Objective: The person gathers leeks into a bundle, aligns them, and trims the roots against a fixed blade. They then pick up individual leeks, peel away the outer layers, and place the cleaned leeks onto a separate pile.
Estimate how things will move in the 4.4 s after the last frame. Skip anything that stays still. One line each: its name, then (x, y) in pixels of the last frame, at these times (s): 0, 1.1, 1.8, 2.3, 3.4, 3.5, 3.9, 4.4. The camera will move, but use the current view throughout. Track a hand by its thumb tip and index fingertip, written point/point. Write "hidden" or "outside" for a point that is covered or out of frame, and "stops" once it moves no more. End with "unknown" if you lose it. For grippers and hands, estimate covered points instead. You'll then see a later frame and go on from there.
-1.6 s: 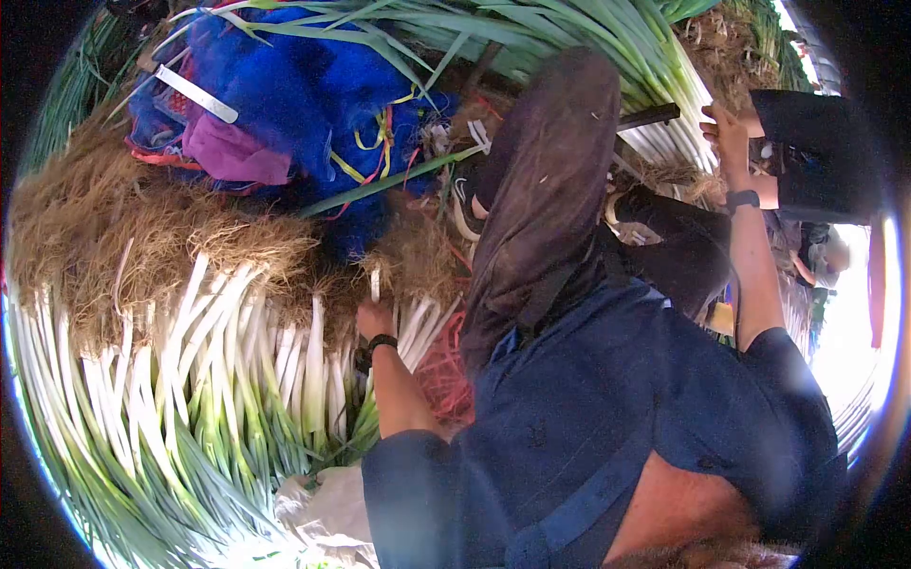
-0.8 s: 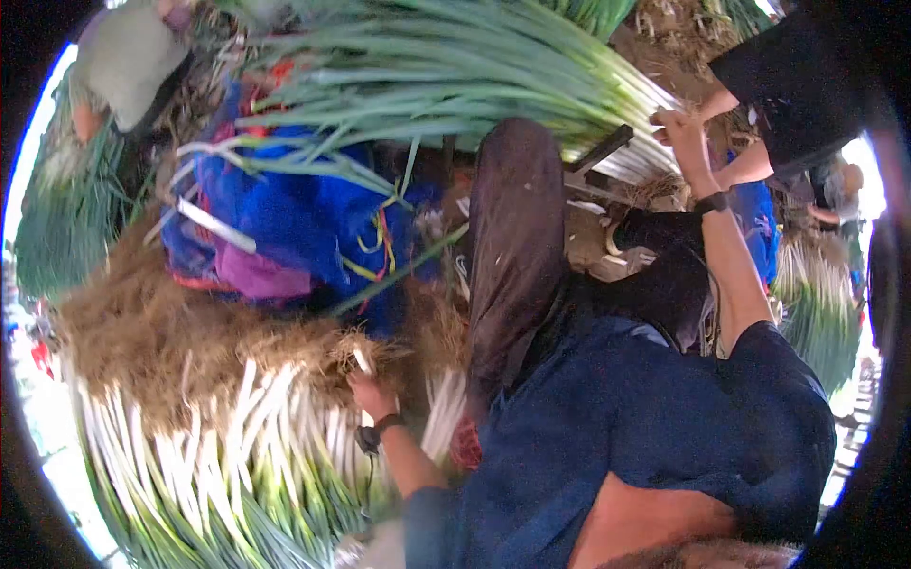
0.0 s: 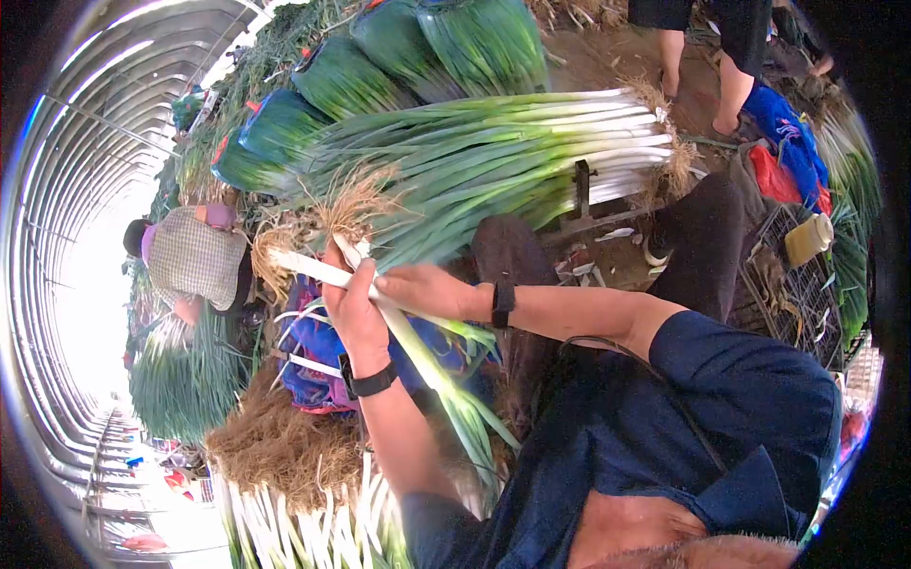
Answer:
pair of leeks: (406, 334) (425, 323) (391, 323) (409, 330) (459, 310) (446, 308) (448, 294) (432, 302)
pale leek skin: hidden hidden hidden hidden (552, 117) (587, 117) (479, 268) (476, 296)
left hand: (366, 264)/(345, 231) (400, 274)/(410, 279) (284, 317)/(295, 309) (385, 281)/(381, 264) (445, 253)/(449, 244) (421, 254)/(426, 248) (409, 233)/(412, 224) (386, 233)/(388, 218)
right hand: (378, 284)/(382, 299) (518, 105)/(519, 102) (300, 225)/(324, 204) (317, 228)/(324, 206) (513, 71)/(496, 73) (539, 59)/(535, 58) (455, 261)/(462, 243) (419, 264)/(417, 261)

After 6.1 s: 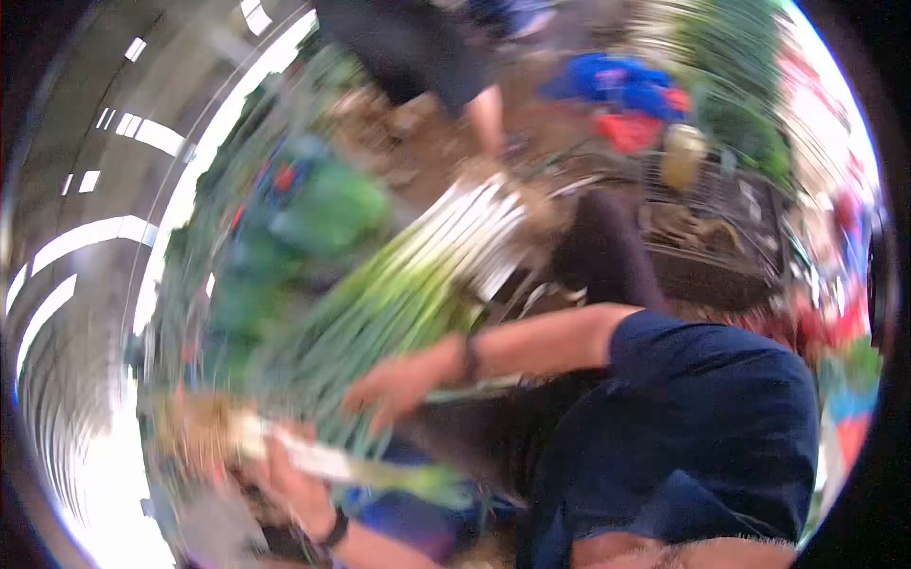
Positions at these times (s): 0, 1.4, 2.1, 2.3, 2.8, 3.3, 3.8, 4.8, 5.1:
pair of leeks: (342, 467) (385, 281) (413, 273) (422, 271) (427, 257) (433, 264) (438, 266) (430, 262) (421, 263)
green leek leaf: hidden (413, 363) (492, 382) (521, 335) stops
left hand: (268, 435)/(274, 417) (370, 316)/(361, 276) (382, 312)/(380, 279) (395, 300)/(396, 271) (410, 297)/(405, 264) (413, 296)/(401, 286) (440, 305)/(422, 274) (411, 289)/(398, 257) (414, 282)/(397, 256)
right hand: (382, 433)/(358, 414) (458, 362)/(456, 351) (535, 358)/(537, 357) (494, 281)/(497, 279) (497, 191)/(494, 182) (501, 191)/(497, 183) (497, 190)/(498, 184) (476, 182)/(482, 172) (472, 179)/(477, 171)

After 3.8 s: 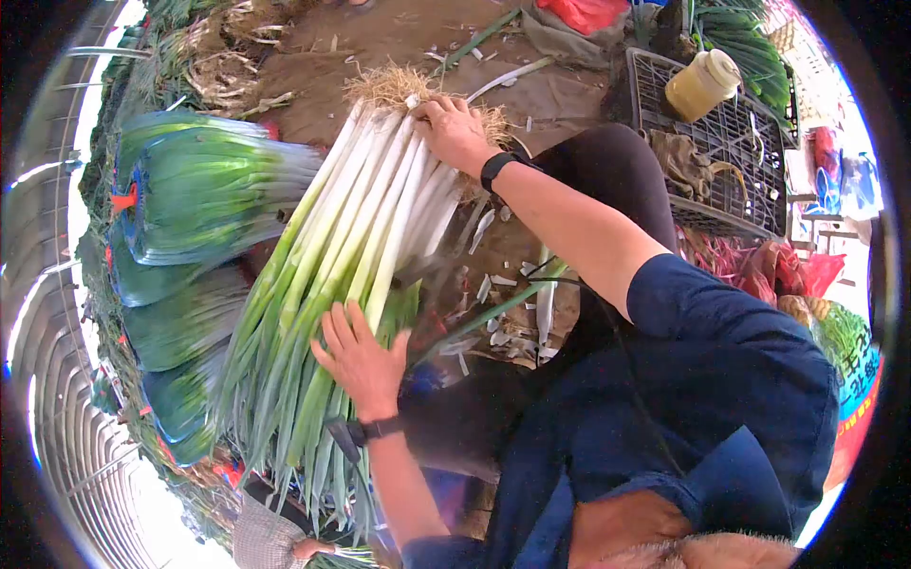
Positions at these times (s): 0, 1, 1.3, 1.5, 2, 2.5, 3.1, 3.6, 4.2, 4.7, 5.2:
pair of leeks: (363, 277) (349, 263) (337, 268) (333, 284) hidden hidden hidden hidden hidden hidden hidden
handful of leeks: hidden hidden hidden hidden hidden hidden hidden (594, 493) (594, 493) (602, 487) (604, 472)
left hand: (386, 332)/(347, 302) (337, 306)/(303, 270) (337, 293)/(301, 267) (344, 296)/(305, 272) (467, 491)/(445, 498) (595, 442)/(585, 445) (605, 416)/(596, 420) (577, 436)/(571, 439) (576, 449)/(572, 460) (588, 463)/(587, 470) (573, 430)/(570, 428)
right hand: (419, 125)/(418, 112) (382, 115)/(387, 93) (375, 112)/(380, 93) (387, 111)/(392, 82) (385, 230)/(375, 200) (390, 309)/(389, 284) (406, 330)/(405, 309) (407, 340)/(405, 319) (401, 340)/(400, 319) (405, 336)/(405, 317) (406, 356)/(410, 338)

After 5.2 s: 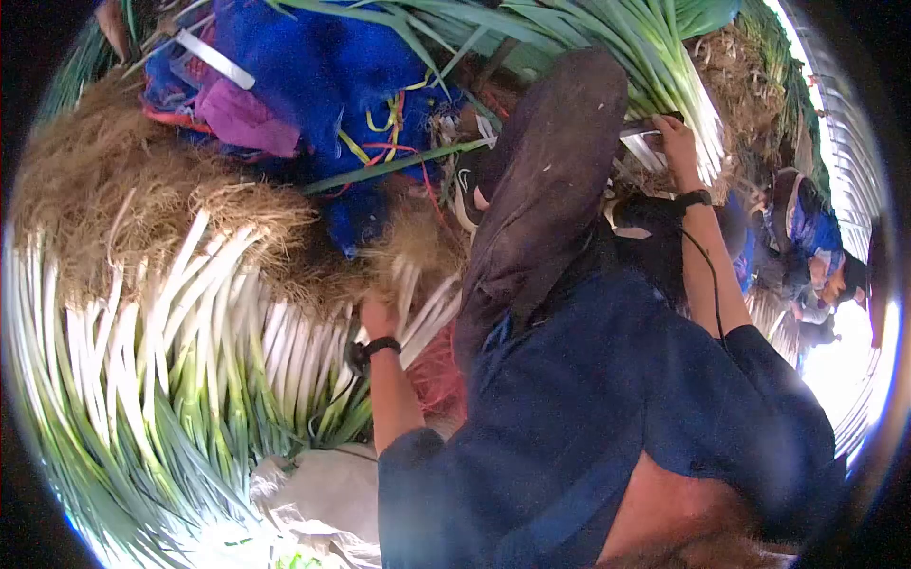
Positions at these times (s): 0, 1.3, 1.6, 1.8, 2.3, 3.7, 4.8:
handful of leeks: (359, 373) (680, 124) (721, 117) (706, 132) (723, 144) (720, 144) (715, 115)
left hand: (391, 302)/(388, 298) outside unknown
right hand: (656, 115)/(649, 118) (632, 2)/outside outside outside (703, 30)/outside (715, 39)/(725, 19) (723, 181)/(711, 186)

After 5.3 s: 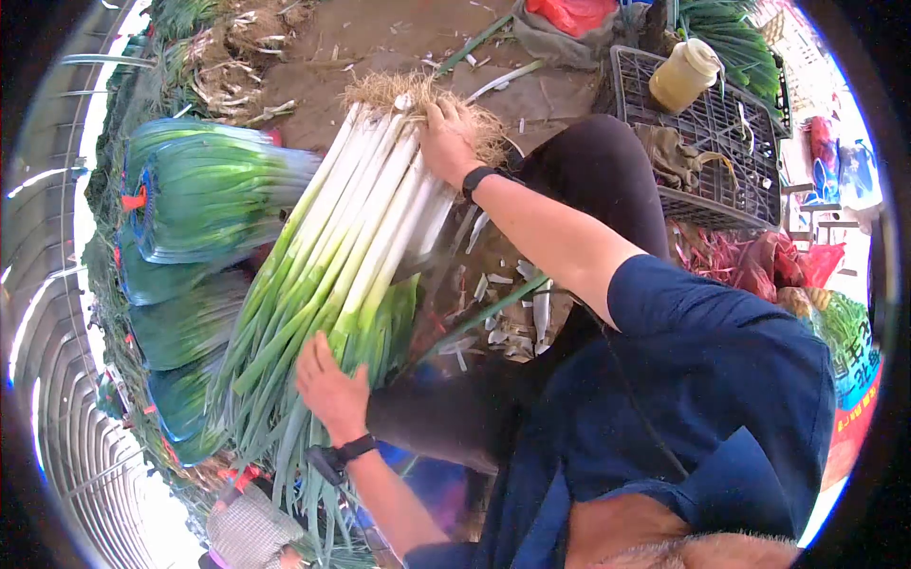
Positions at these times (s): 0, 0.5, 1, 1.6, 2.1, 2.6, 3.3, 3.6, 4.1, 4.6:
handful of leeks: (356, 299) (356, 288) (355, 277) (364, 249) (356, 256) (362, 249) (353, 284) (353, 284) (351, 274) (339, 271)
left hand: (360, 367)/(317, 334) (353, 326)/(316, 310) (365, 326)/(330, 295) (361, 282)/(330, 248) (355, 286)/(332, 265) (376, 285)/(339, 242) (360, 340)/(313, 309) (366, 345)/(313, 309) (362, 340)/(314, 307) (364, 337)/(318, 310)
right hand: (425, 126)/(426, 105) (426, 127)/(424, 110) (415, 122)/(418, 105) (417, 118)/(423, 99) (404, 108)/(419, 106) (392, 114)/(415, 108) (390, 118)/(411, 105) (388, 117)/(413, 103) (391, 118)/(413, 108) (379, 143)/(375, 113)

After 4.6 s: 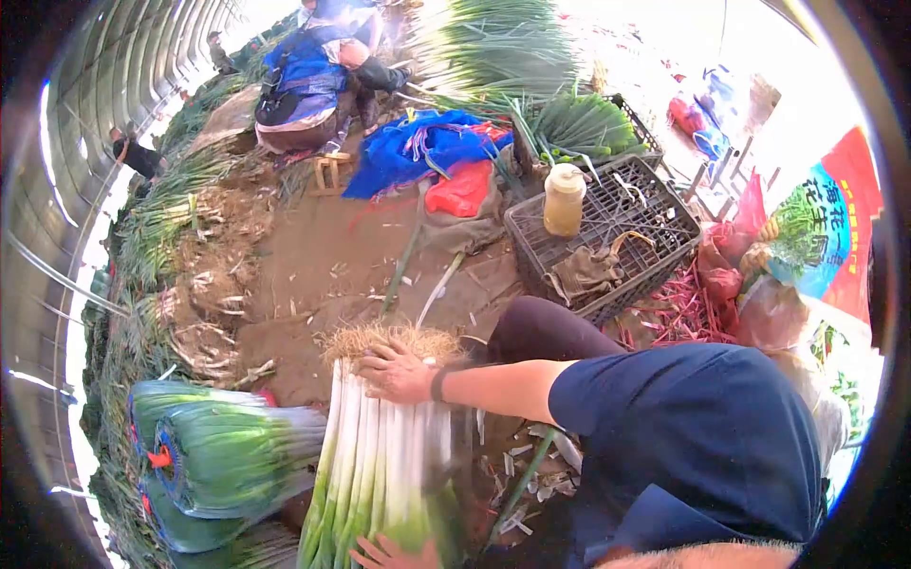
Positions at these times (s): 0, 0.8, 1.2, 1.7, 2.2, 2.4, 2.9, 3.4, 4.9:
single leek: hidden hidden hidden (680, 523) (686, 506) (683, 509) (672, 505) hidden (545, 568)
left hand: (427, 541)/(377, 534) (426, 541)/(375, 536) outside (675, 516)/(671, 522) (661, 507)/(656, 513) (650, 515)/(647, 523) (617, 542)/(613, 551) (581, 560)/(565, 565) outside
right hand: (371, 389)/(357, 365) (412, 493)/(385, 468) (411, 491)/(382, 467) (397, 449)/(380, 452) (392, 469)/(358, 438) (390, 462)/(358, 429) (412, 443)/(388, 433) (436, 497)/(412, 473) (476, 480)/(474, 479)

